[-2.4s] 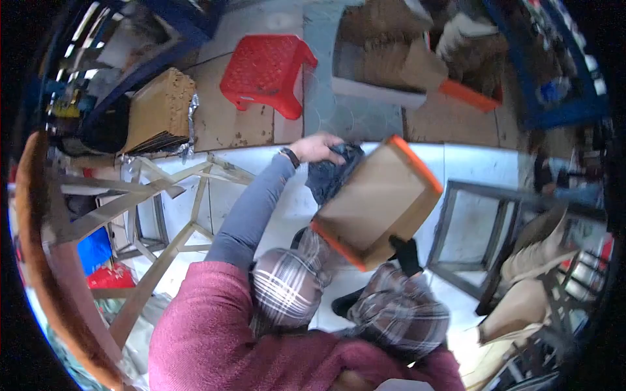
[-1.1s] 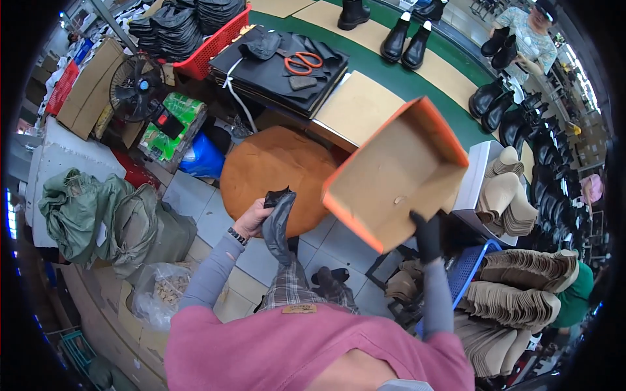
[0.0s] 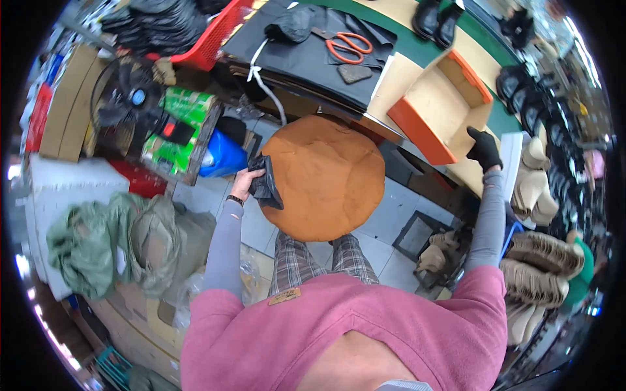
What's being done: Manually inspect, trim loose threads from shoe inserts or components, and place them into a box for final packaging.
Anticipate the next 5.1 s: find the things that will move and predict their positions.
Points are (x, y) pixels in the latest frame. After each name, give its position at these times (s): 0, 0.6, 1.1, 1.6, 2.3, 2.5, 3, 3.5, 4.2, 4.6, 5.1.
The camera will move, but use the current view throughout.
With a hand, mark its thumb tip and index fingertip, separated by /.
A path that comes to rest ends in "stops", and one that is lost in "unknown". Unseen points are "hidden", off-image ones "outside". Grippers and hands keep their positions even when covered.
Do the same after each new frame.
stool with round orange cushion: (321, 178) (317, 180) (355, 213) (390, 216) stops
shoe insert wrapped in black paper: (265, 182) (264, 187) (303, 218) (339, 193) (338, 7) outside outside (382, 16) (361, 17) (361, 7) (361, 13)
left hand: (262, 171)/(264, 166) (267, 177)/(270, 174) (314, 211)/(315, 207) (342, 186)/(347, 181) outside outside outside (367, 13)/(375, 5) (348, 11)/(353, 5) (351, 7)/(350, 3) (347, 12)/(353, 7)
right hand: (467, 141)/(467, 130) (358, 205)/(354, 201) (388, 244)/(385, 237) (450, 263)/(454, 263) (350, 53)/(353, 39) (350, 49)/(352, 39) outside (421, 20)/(414, 21) (419, 13)/(419, 4) (398, 25)/(398, 5) (395, 22)/(394, 19)

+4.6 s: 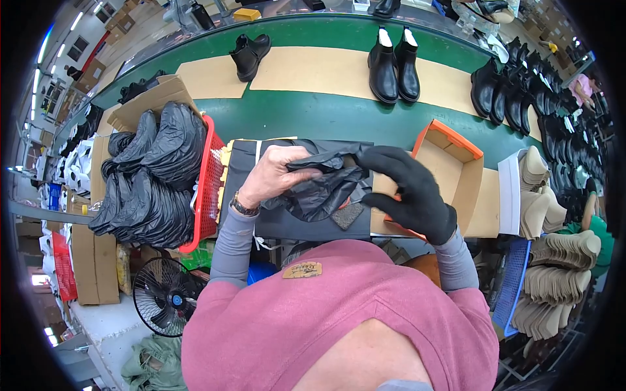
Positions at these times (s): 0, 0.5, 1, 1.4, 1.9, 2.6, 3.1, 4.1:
orange-handled scissors: (344, 203) (344, 203) (344, 203) (344, 203) (344, 203) (344, 203) (344, 203) (359, 194)
shoe insert wrapped in black paper: (328, 180) (331, 183) (343, 183) (354, 200) (344, 176) (335, 161) (338, 164) (301, 142)
left hand: (317, 173)/(314, 165) (315, 174)/(319, 166) (329, 187)/(335, 153) (336, 202)/(354, 147) (322, 173)/(326, 150) (318, 171)/(317, 151) (316, 170)/(336, 160) (289, 155)/(281, 145)
right hand: (372, 193)/(366, 173) (369, 195)/(366, 183) (370, 181)/(374, 138) (370, 175)/(362, 166) (364, 188)/(364, 164) (363, 180)/(360, 161) (353, 176)/(354, 157) (366, 200)/(366, 194)

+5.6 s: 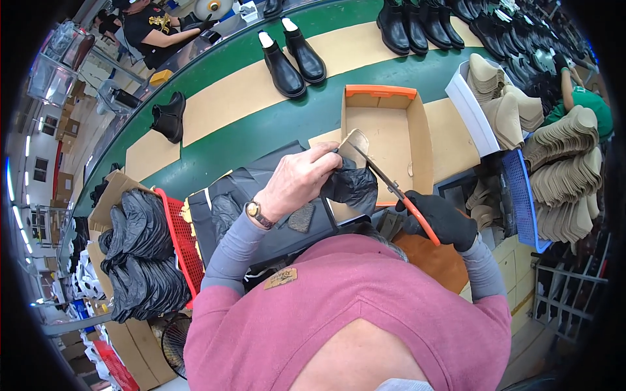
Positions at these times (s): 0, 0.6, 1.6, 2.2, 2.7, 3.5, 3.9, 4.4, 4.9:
orange-handled scissors: (396, 192) (396, 196) (397, 201) (396, 201) (395, 206) (405, 199) (404, 203) (399, 207) (398, 198)
shoe insert wrapped in black paper: (351, 176) (355, 180) (356, 183) (356, 191) (354, 197) (360, 189) (359, 195) (357, 199) (359, 191)
left hand: (328, 176)/(334, 166) (331, 181)/(339, 171) (333, 180)/(342, 171) (335, 187)/(342, 177) (337, 194)/(342, 184) (338, 183)/(342, 162) (339, 190)/(344, 167) (340, 194)/(340, 178) (342, 186)/(342, 170)
right hand: (404, 227)/(405, 209) (405, 234)/(405, 212) (397, 235)/(405, 220) (401, 228)/(401, 213) (397, 242)/(402, 225) (407, 224)/(412, 207) (407, 239)/(411, 220) (397, 239)/(402, 222) (399, 226)/(397, 213)

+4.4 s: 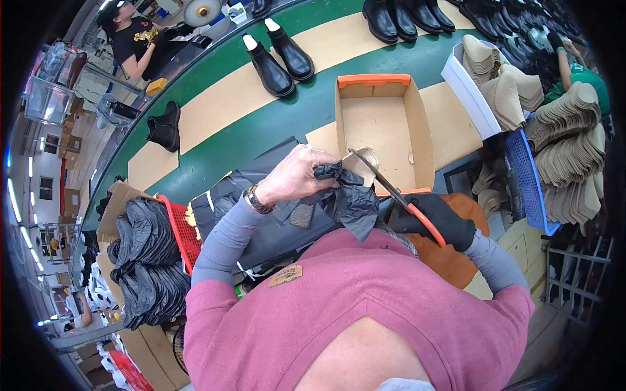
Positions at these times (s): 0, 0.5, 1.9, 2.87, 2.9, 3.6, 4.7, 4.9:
orange-handled scissors: (398, 196) (397, 188) (398, 174) (403, 190) (370, 162) stops
shoe insert wrapped in black paper: (354, 192) (355, 184) (355, 172) (348, 181) (346, 183) (320, 187) (332, 161) (332, 138)
left hand: (336, 188)/(335, 171) (338, 180)/(336, 163) (351, 176)/(354, 167) (331, 170)/(324, 111) (329, 171)/(320, 116) (311, 177)/(324, 143) (312, 165)/(302, 118) (300, 139)/(281, 92)
right hand: (398, 230)/(402, 213) (399, 217)/(397, 203) (402, 196)/(399, 203) (389, 159)/(402, 150) (389, 153)/(400, 145) (337, 184)/(333, 172) (333, 144)/(333, 123) (347, 119)/(341, 108)

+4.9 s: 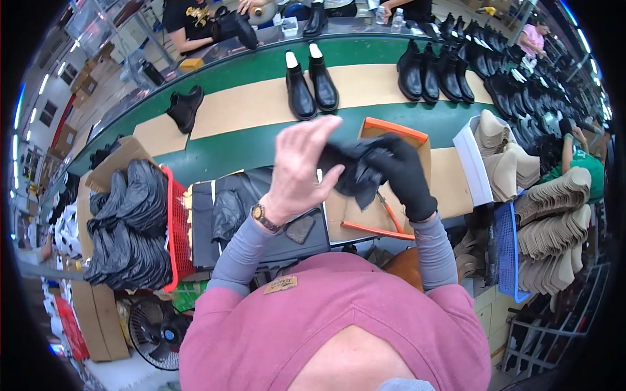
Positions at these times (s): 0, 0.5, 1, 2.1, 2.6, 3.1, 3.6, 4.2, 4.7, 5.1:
shoe insert wrapped in black paper: (354, 168) (316, 156) (295, 166) (265, 169) (263, 176) (220, 189) (191, 201) (218, 212) (214, 219) (215, 218)
shoe insert wrapped in black paper: (228, 214) (228, 214) (228, 214) (228, 214) (228, 214) (228, 214) (223, 209) (237, 189) (237, 211) (238, 217)
left hand: (332, 160)/(337, 117) (321, 193)/(328, 191) (286, 192)/(284, 168) (251, 191)/(249, 170) (206, 189)/(217, 178) (194, 195)/(196, 184) (175, 207)/(171, 198) (199, 212)/(197, 201) (193, 219)/(187, 214) (106, 216)/(98, 213)
right hand: (372, 156)/(369, 146) (345, 192)/(341, 180) (310, 178)/(300, 161) (268, 185)/(266, 172) (270, 173)/(259, 159) (227, 186)/(222, 177) (233, 245)/(215, 231) (268, 203)/(251, 194) (255, 235)/(248, 218) (262, 221)/(257, 192)

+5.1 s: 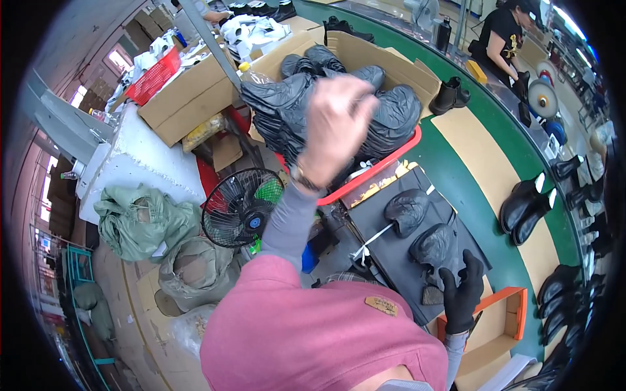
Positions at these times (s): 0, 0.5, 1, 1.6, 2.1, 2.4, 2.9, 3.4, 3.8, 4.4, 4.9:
shoe insert wrapped in black paper: hidden (282, 94) (283, 95) (463, 252) (500, 293) (486, 319) (481, 335) (462, 343) (461, 344) (479, 324) (475, 320)
left hand: (374, 103)/(367, 87) (288, 108)/(273, 94) (292, 108)/(270, 92) (457, 241)/(475, 191) (495, 307)/(512, 268) (471, 333)/(510, 305) (492, 313)/(499, 310) (460, 335)/(489, 330) (468, 333)/(478, 328) (487, 306)/(506, 302) (500, 288)/(496, 281)
right hand: (442, 272)/(465, 254) (439, 268)/(460, 253) (458, 283)/(476, 274) (481, 273)/(497, 237) (470, 323)/(487, 310) (481, 330)/(494, 324) (503, 349)/(507, 351) (487, 341)/(500, 330) (488, 341)/(486, 336) (484, 339)/(496, 327) (475, 347)/(477, 341)

